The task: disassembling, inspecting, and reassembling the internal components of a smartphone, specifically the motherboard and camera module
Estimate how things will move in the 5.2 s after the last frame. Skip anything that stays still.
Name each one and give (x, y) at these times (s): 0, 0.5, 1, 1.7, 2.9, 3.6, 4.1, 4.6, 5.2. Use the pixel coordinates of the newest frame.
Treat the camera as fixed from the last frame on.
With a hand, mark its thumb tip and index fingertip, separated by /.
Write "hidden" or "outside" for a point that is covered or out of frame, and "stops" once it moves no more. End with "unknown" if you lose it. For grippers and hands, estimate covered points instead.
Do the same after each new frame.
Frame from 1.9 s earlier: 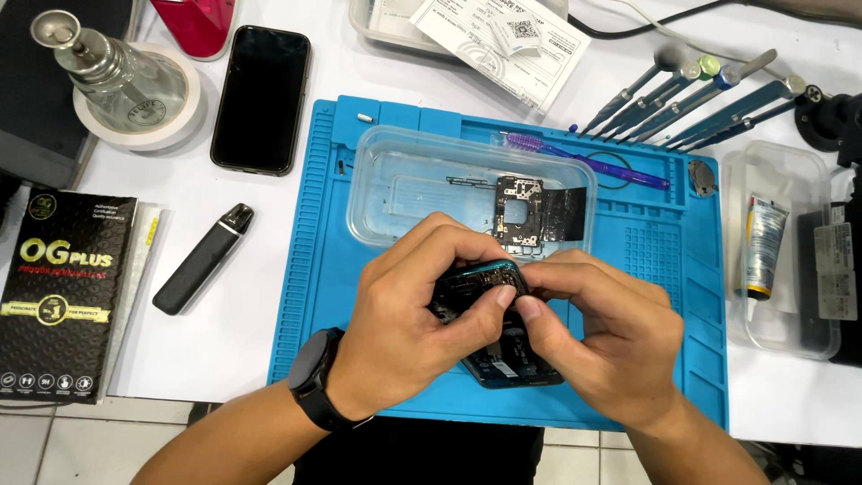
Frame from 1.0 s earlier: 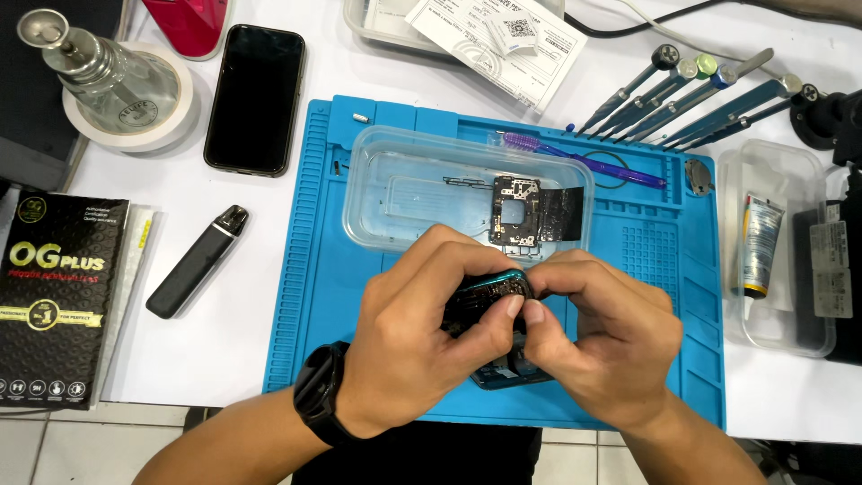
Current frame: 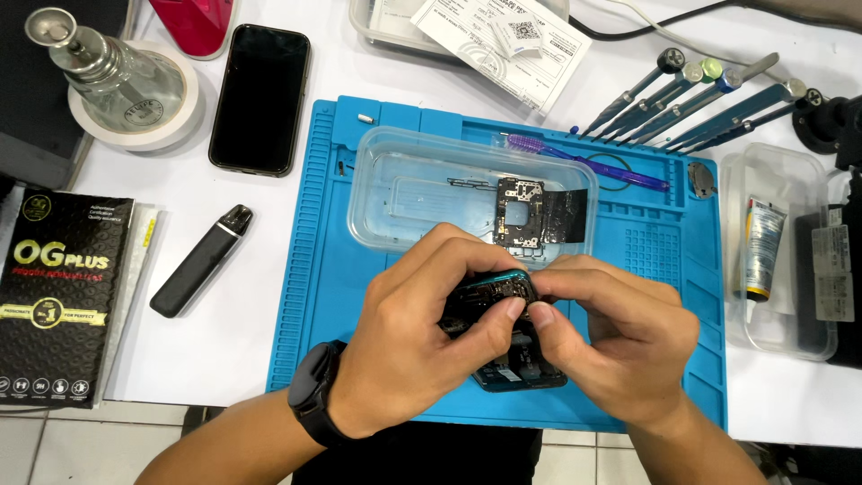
opened teal smartphone: (505, 331) (504, 332) (503, 333) (502, 332) (507, 301) (506, 299) (520, 280) (525, 288) (524, 288)
left hand: (516, 301)/(511, 269) (516, 299)/(506, 267) (513, 302)/(502, 274) (510, 299)/(501, 271) (480, 266)/(499, 211) (461, 255)/(486, 227) (510, 312)/(499, 234) (513, 322)/(504, 248) (505, 299)/(509, 241)
right hand: (532, 304)/(535, 286) (530, 304)/(532, 283) (530, 304)/(528, 285) (527, 303)/(524, 282) (569, 252)/(565, 229) (511, 309)/(530, 223) (528, 285)/(556, 225) (540, 268)/(556, 234) (548, 266)/(553, 232)

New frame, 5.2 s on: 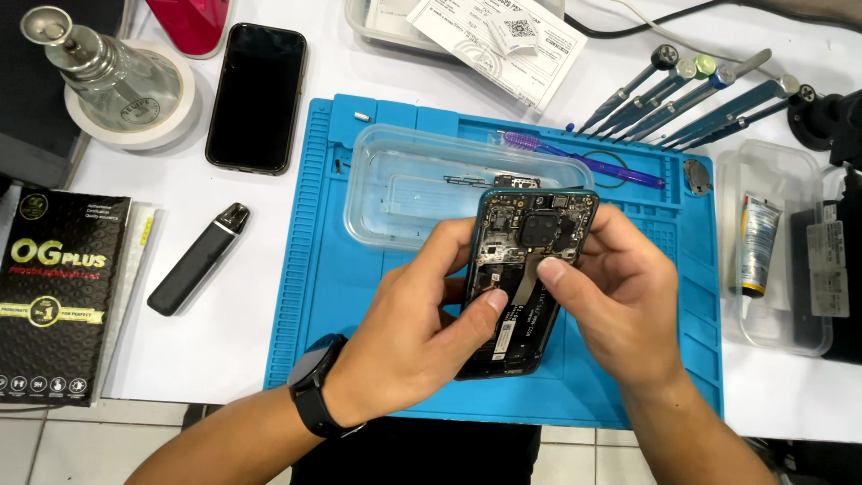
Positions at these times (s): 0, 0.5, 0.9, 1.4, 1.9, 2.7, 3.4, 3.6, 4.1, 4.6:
left hand: (502, 292)/(507, 235) (496, 292)/(506, 241) (500, 294)/(508, 239) (498, 291)/(508, 234) (493, 280)/(509, 234) (483, 278)/(488, 261) (494, 296)/(498, 255) (495, 293)/(498, 252) (491, 285)/(490, 265) (492, 289)/(495, 264)
right hand: (545, 261)/(551, 228) (557, 260)/(552, 229) (553, 257)/(552, 231) (552, 254)/(549, 218) (555, 262)/(554, 220) (525, 286)/(556, 230) (513, 279)/(559, 231) (511, 275)/(552, 223) (516, 277)/(545, 209) (513, 272)/(545, 217)

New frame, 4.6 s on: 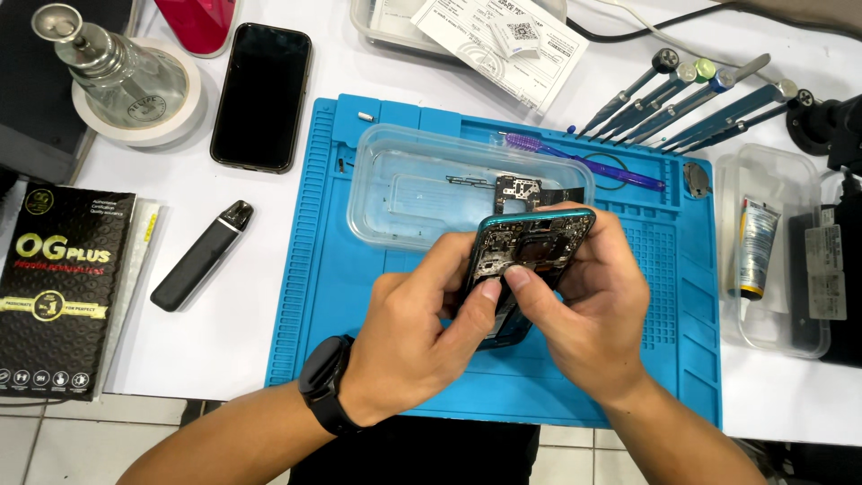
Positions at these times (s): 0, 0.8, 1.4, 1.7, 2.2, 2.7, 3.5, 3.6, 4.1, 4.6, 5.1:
left hand: (493, 287)/(496, 262) (491, 283)/(491, 262) (489, 282)/(484, 272) (481, 285)/(502, 238) (491, 299)/(505, 262) (490, 299)/(495, 269) (489, 300)/(496, 268) (489, 299)/(496, 264) (493, 302)/(501, 263) (494, 302)/(502, 267) (492, 298)/(496, 270)
right hand: (514, 271)/(545, 217) (518, 283)/(555, 201) (513, 287)/(559, 207) (531, 272)/(563, 189) (519, 281)/(558, 186) (527, 280)/(551, 187) (509, 283)/(551, 188) (509, 280)/(550, 188) (510, 278)/(540, 213) (512, 277)/(542, 224) (523, 281)/(538, 204)

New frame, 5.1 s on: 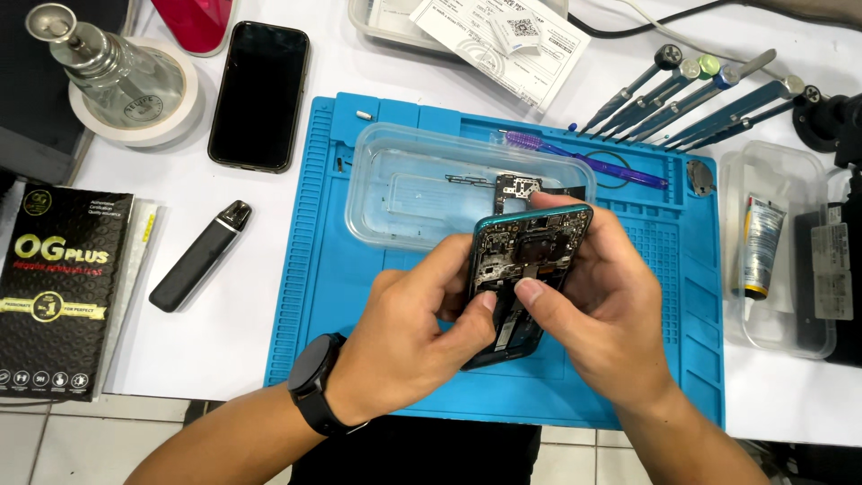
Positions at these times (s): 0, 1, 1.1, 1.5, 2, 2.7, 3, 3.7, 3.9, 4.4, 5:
opened teal smartphone: (517, 284) (518, 281) (518, 284) (515, 285) (513, 292) (506, 295) (502, 295) (501, 296) (499, 297) (502, 298) (533, 258)
left hand: (491, 299)/(495, 271) (495, 295)/(495, 281) (494, 293)/(490, 284) (490, 294)/(482, 288) (488, 294)/(480, 294) (488, 283)/(466, 297) (484, 279)/(469, 290) (489, 281)/(477, 281) (488, 279)/(481, 274) (490, 275)/(497, 249) (458, 268)/(489, 230)
right hand: (522, 281)/(538, 203) (515, 277)/(540, 220) (513, 278)/(537, 219) (513, 282)/(539, 224) (510, 289)/(544, 235) (501, 287)/(533, 232) (514, 285)/(525, 216) (517, 282)/(526, 225) (523, 279)/(522, 224) (528, 273)/(527, 204) (513, 322)/(553, 173)

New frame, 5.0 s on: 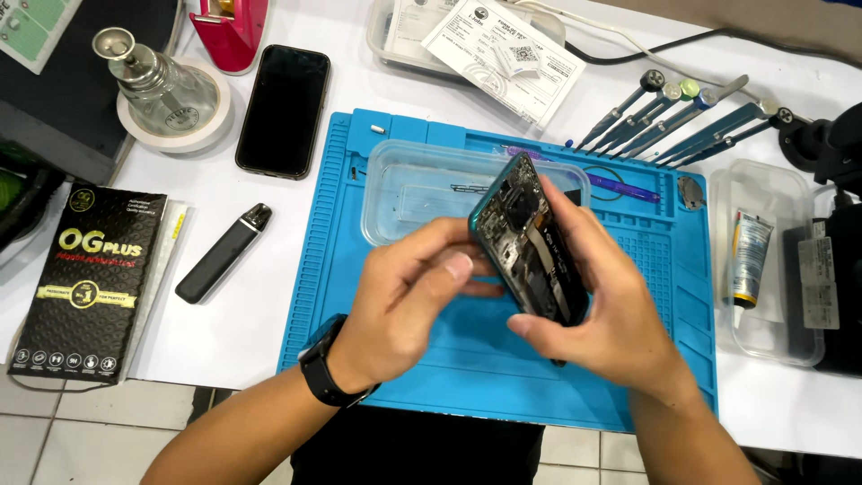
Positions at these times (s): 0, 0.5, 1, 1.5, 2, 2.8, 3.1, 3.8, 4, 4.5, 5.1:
opened teal smartphone: (529, 256) (477, 348) stops
black motherboard cover with graphite sheet: (568, 198) (568, 198) (548, 215) (555, 218) (564, 217) (519, 275) (519, 280) (515, 284) (515, 284) (517, 291) (521, 288)
left hand: (462, 257)/(489, 228) (472, 202)/(473, 180) (505, 238)/(510, 193) (498, 235)/(521, 192) (525, 215)/(538, 186) (519, 236)/(522, 228) (523, 249)/(532, 239) (531, 252)/(534, 236) stops
right hand: (511, 314)/(548, 180) (502, 405)/(456, 291) (493, 382)/(460, 301) (504, 343)/(502, 294) (580, 215)/(582, 192) (550, 255)/(556, 216) (548, 259)/(551, 232) (551, 255)/(555, 251) (551, 255)/(552, 250) (558, 249)/(560, 245) (569, 252)/(573, 242)

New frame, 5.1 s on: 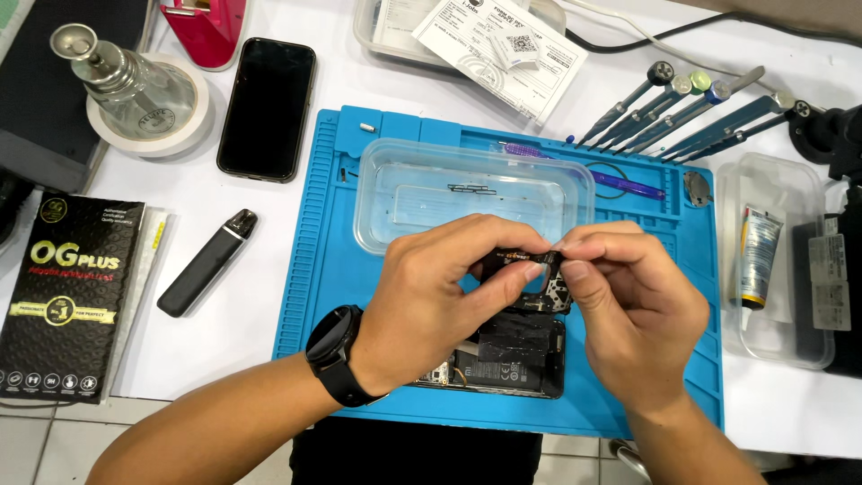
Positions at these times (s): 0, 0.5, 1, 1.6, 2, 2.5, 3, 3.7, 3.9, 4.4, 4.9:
black motherboard cover with graphite sheet: (520, 299) (523, 298) (585, 206) (571, 214) (551, 224) (556, 219) stops
tiny black phone component: hidden hidden (506, 205) (496, 205) (509, 229) hidden hidden (423, 340) (413, 341) (399, 358) hidden
left hand: (536, 268)/(540, 253) (529, 258)/(535, 254) (496, 215)/(497, 204) (487, 214)/(495, 202) (510, 235)/(509, 224) (515, 264)/(527, 270) (495, 284)/(500, 296) (414, 350)/(424, 332) (401, 343)/(412, 331) (385, 363)/(408, 340) (351, 360)/(368, 324)
right hand: (572, 263)/(575, 252) (567, 256)/(561, 238) (644, 196)/(653, 189) (611, 191)/(622, 191) (601, 208)/(595, 206) (546, 260)/(545, 256) (518, 277)/(521, 282) (434, 347)/(434, 351) (419, 362)/(421, 352) (405, 374)/(411, 368) (392, 358)/(397, 359)

